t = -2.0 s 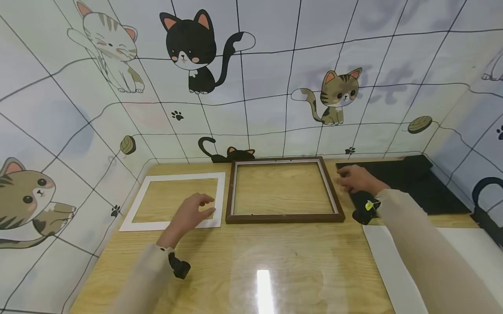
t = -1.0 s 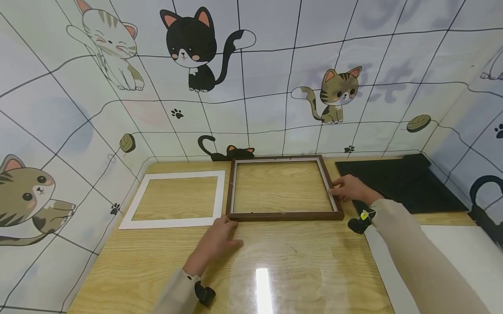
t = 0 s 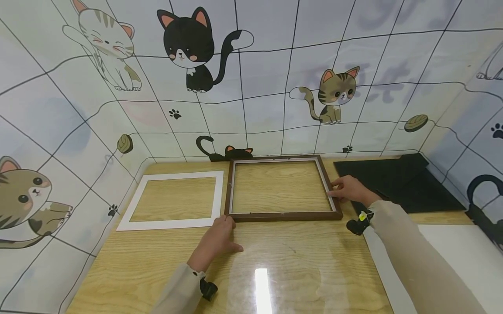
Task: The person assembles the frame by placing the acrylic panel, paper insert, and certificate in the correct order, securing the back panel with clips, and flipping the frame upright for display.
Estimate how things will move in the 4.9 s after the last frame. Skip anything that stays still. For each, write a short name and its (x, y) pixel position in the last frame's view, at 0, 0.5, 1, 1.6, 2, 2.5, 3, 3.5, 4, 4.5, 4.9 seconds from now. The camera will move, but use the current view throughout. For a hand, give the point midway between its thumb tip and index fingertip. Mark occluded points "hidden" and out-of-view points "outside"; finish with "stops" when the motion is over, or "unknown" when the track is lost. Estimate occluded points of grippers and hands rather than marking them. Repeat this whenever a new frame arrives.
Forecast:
clear acrylic panel: (284, 274) (285, 274) (285, 275) (285, 273) (285, 272) (283, 271) (282, 266) (277, 256) (272, 231) (267, 209) (266, 203)
left hand: (241, 240) (241, 240) (239, 237) (237, 234) (238, 234) (235, 232) (229, 226) (222, 217) (215, 197) (209, 180) (207, 171)

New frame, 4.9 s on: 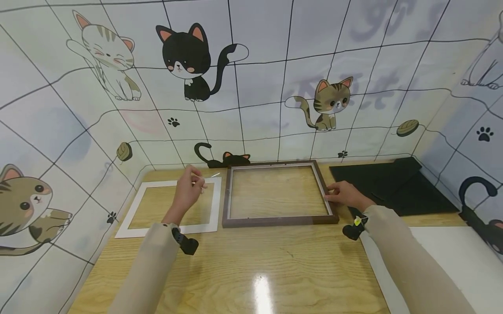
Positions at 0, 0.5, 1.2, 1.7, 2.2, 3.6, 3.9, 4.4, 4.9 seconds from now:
clear acrylic panel: (261, 209) (260, 202) (268, 194) (274, 194) (274, 194) (276, 196) stops
left hand: (204, 178) (207, 165) (217, 156) (228, 159) (227, 157) (234, 163) stops

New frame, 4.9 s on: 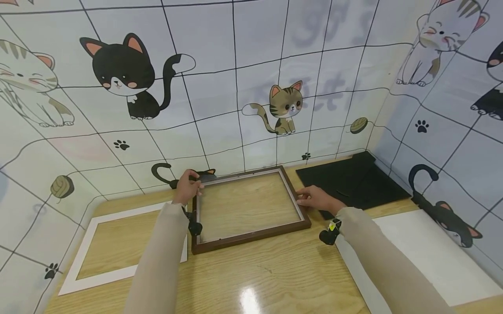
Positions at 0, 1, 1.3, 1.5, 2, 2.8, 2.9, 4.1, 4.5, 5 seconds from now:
left hand: (201, 179) (204, 185) (202, 188) (202, 189) (202, 189) (193, 193) (191, 195) (147, 220) (127, 231) (104, 242)

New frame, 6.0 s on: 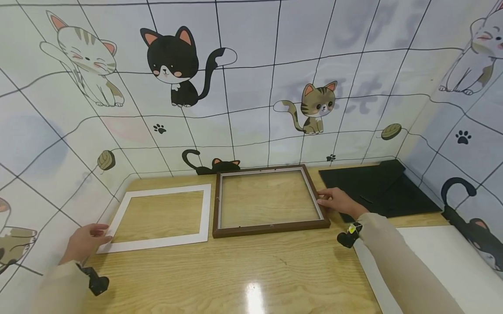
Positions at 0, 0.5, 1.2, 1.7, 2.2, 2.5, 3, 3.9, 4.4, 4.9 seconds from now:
white paper mat insert: (159, 216) (160, 216) (160, 217) (165, 217) (164, 215) (162, 214) (160, 212) (152, 200) (147, 187) (160, 183)
left hand: (112, 234) (113, 235) (112, 235) (114, 234) (112, 232) (104, 228) (100, 224) (87, 204) (81, 195) unknown

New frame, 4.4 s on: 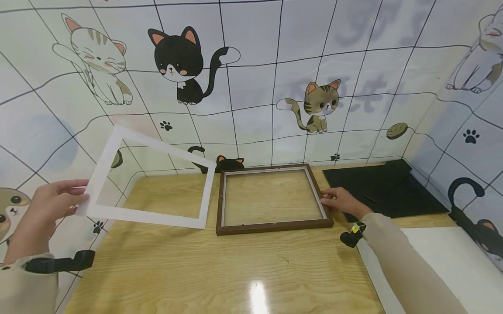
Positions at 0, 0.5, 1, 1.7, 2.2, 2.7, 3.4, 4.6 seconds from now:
white paper mat insert: (152, 181) (165, 178) (176, 175) (208, 184) (231, 187) (246, 187) (262, 188) (270, 192)

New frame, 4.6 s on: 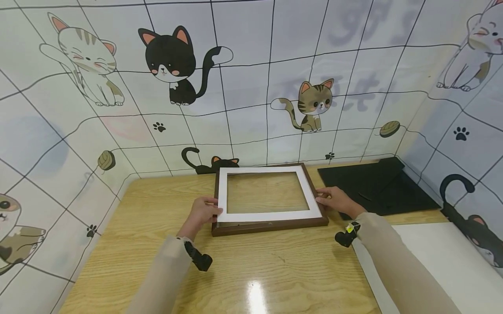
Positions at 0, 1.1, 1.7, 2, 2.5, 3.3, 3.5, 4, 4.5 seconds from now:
right hand: (320, 195) (320, 195) (320, 196) (320, 197) (320, 198) (320, 197) (321, 197) (337, 196) (392, 209)

